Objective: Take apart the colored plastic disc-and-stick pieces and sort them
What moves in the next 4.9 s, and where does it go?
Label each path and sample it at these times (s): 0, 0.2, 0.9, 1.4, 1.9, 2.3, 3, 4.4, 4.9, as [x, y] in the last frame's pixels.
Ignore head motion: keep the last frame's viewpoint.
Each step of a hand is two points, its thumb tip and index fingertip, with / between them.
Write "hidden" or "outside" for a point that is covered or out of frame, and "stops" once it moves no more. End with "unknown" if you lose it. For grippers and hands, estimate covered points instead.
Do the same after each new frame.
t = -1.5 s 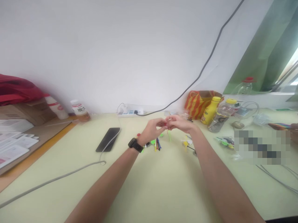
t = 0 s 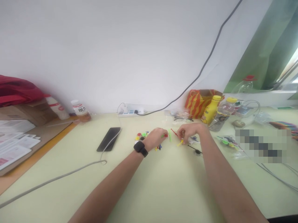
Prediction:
yellow plastic stick: [181, 142] [180, 140] [175, 122] [166, 122] [173, 133] stops
yellow plastic disc: [182, 142] [181, 138] [176, 124] [165, 121] [166, 140] [165, 140] [162, 138] stops
white plastic stick: [189, 140] [189, 140] [189, 140] [189, 140] [189, 140] [180, 140] [171, 124] [175, 126] [180, 135]
white plastic disc: [191, 141] [191, 141] [191, 141] [191, 141] [191, 141] [181, 140] [170, 126] [166, 134] [167, 138]
blue plastic disc: hidden hidden [195, 138] [195, 138] [195, 138] [195, 138] [195, 138] [195, 138] [188, 131]
left hand: [167, 137]/[168, 138] [168, 137]/[169, 136] [172, 131]/[173, 125] [169, 124]/[168, 122] [167, 146]/[168, 143] [166, 142]/[166, 137] [171, 131]/[172, 124] [169, 138]/[168, 138] [167, 141]/[169, 139]
right hand: [187, 146]/[183, 141] [186, 144]/[183, 141] [173, 124]/[178, 126] [167, 123]/[167, 122] [174, 132]/[173, 129] [184, 144]/[181, 141] [170, 128]/[172, 127] [174, 129]/[172, 124] [194, 140]/[192, 135]

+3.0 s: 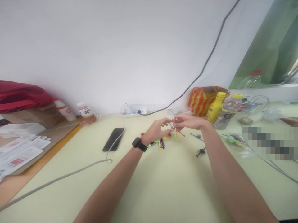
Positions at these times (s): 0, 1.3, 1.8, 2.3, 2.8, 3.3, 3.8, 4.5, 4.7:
white plastic stick: [174, 123] [178, 125] [183, 133] stops
white plastic disc: [172, 125] [169, 133] [170, 137] stops
blue plastic stick: [197, 137] [197, 137] [200, 140] [185, 125] [169, 118] [166, 120] [173, 123] [173, 136] [173, 136]
blue plastic disc: [199, 136] [199, 136] [192, 129] [185, 123] [168, 118] [165, 118] [165, 127] [165, 137] [165, 140]
black plastic stick: [201, 152] [201, 152] [201, 152] [201, 152] [201, 152] [201, 152] [201, 152] [196, 154] [194, 148]
black plastic disc: [202, 151] [202, 151] [202, 151] [202, 151] [202, 151] [202, 151] [202, 151] [197, 147] [196, 146]
left hand: [174, 130]/[175, 123] [173, 137]/[171, 137] [171, 140]/[172, 138] [168, 140]/[168, 134] [169, 121]/[170, 116] [168, 120]/[168, 117] [171, 136]/[169, 135] [169, 143]/[170, 136] [171, 136]/[170, 131]
right hand: [172, 127]/[175, 126] [178, 128]/[175, 123] [198, 138]/[196, 134] [181, 125]/[179, 122] [170, 118]/[169, 113] [168, 121]/[168, 120] [173, 126]/[171, 125] [204, 152]/[199, 149] [196, 151]/[198, 150]

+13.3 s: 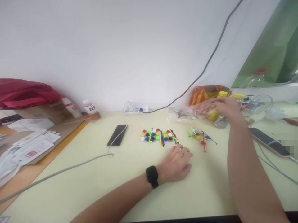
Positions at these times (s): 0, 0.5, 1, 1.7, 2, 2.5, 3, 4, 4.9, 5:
clear plastic bag: [185, 114] [178, 116] [168, 116] stops
green plastic stick: [191, 132] [191, 132] [191, 132] [191, 132] [191, 132] [191, 132] [191, 132] hidden [173, 131] [174, 131]
green plastic disc: [191, 133] [191, 133] [191, 133] hidden hidden hidden hidden hidden [172, 131] [173, 131]
left hand: [190, 166]/[193, 159] [194, 167]/[197, 162] [188, 155]/[186, 145] [174, 144]/[175, 133] [155, 137]/[155, 129] [150, 137]/[150, 130] [151, 136]/[153, 128] [171, 137]/[171, 137] [175, 136]/[176, 134] [174, 137]/[174, 135]
right hand: [216, 104]/[210, 104] [179, 118]/[181, 109] [191, 127]/[194, 127] [191, 132]/[191, 134] [190, 130]/[189, 131] [181, 133]/[180, 135] [169, 138]/[167, 138] [184, 133]/[184, 133] [175, 134]/[175, 134] [176, 135]/[174, 135]

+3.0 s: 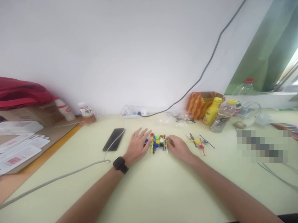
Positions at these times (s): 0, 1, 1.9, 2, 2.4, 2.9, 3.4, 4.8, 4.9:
green plastic stick: [190, 137] hidden [173, 135] [174, 135] [175, 138] [179, 136] stops
white plastic stick: hidden hidden hidden hidden hidden hidden [180, 127] [183, 132] [183, 134]
white plastic disc: hidden hidden hidden hidden hidden hidden [180, 128] [172, 139] [172, 138]
left hand: [151, 140]/[153, 132] [170, 141]/[170, 142] [174, 140]/[175, 138] [174, 141]/[174, 139] [173, 143]/[173, 141] [167, 139]/[168, 140] [171, 137]/[172, 129] [174, 142]/[173, 143] [173, 142]/[172, 144]
right hand: [168, 142]/[166, 142] [183, 137]/[183, 137] [175, 138]/[174, 138] [176, 139]/[174, 139] [177, 139]/[174, 139] [187, 135]/[187, 132] [181, 128]/[180, 128] [180, 133]/[180, 126] [181, 133]/[180, 126]

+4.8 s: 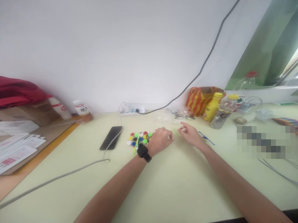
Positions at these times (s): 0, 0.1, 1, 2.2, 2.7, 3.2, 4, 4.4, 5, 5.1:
black plastic stick: hidden hidden [191, 134] [173, 135] [181, 133] stops
black plastic disc: hidden hidden [191, 133] [172, 134] [169, 142] [165, 138] stops
yellow plastic stick: [197, 139] [197, 139] [197, 139] [197, 139] [198, 137] [198, 136] [189, 126] [177, 131] [179, 134] [179, 134]
yellow plastic disc: [198, 139] [198, 139] [198, 139] [198, 139] [197, 137] [197, 136] [189, 126] [175, 132] [169, 138] [170, 138]
left hand: [173, 140]/[171, 140] [171, 140]/[170, 142] [164, 135]/[167, 134] [175, 138]/[175, 136] [173, 146]/[173, 140] [167, 140]/[166, 138] [171, 138]/[172, 129] [177, 136]/[178, 134] [169, 139]/[172, 134] [167, 139]/[169, 133]
right hand: [179, 130]/[179, 123] [180, 130]/[179, 123] [191, 133]/[191, 134] [175, 136]/[174, 136] [185, 129]/[184, 128] [200, 139]/[202, 140] [189, 127]/[190, 126] [178, 134]/[178, 134] [192, 131]/[194, 130] [199, 134]/[202, 133]

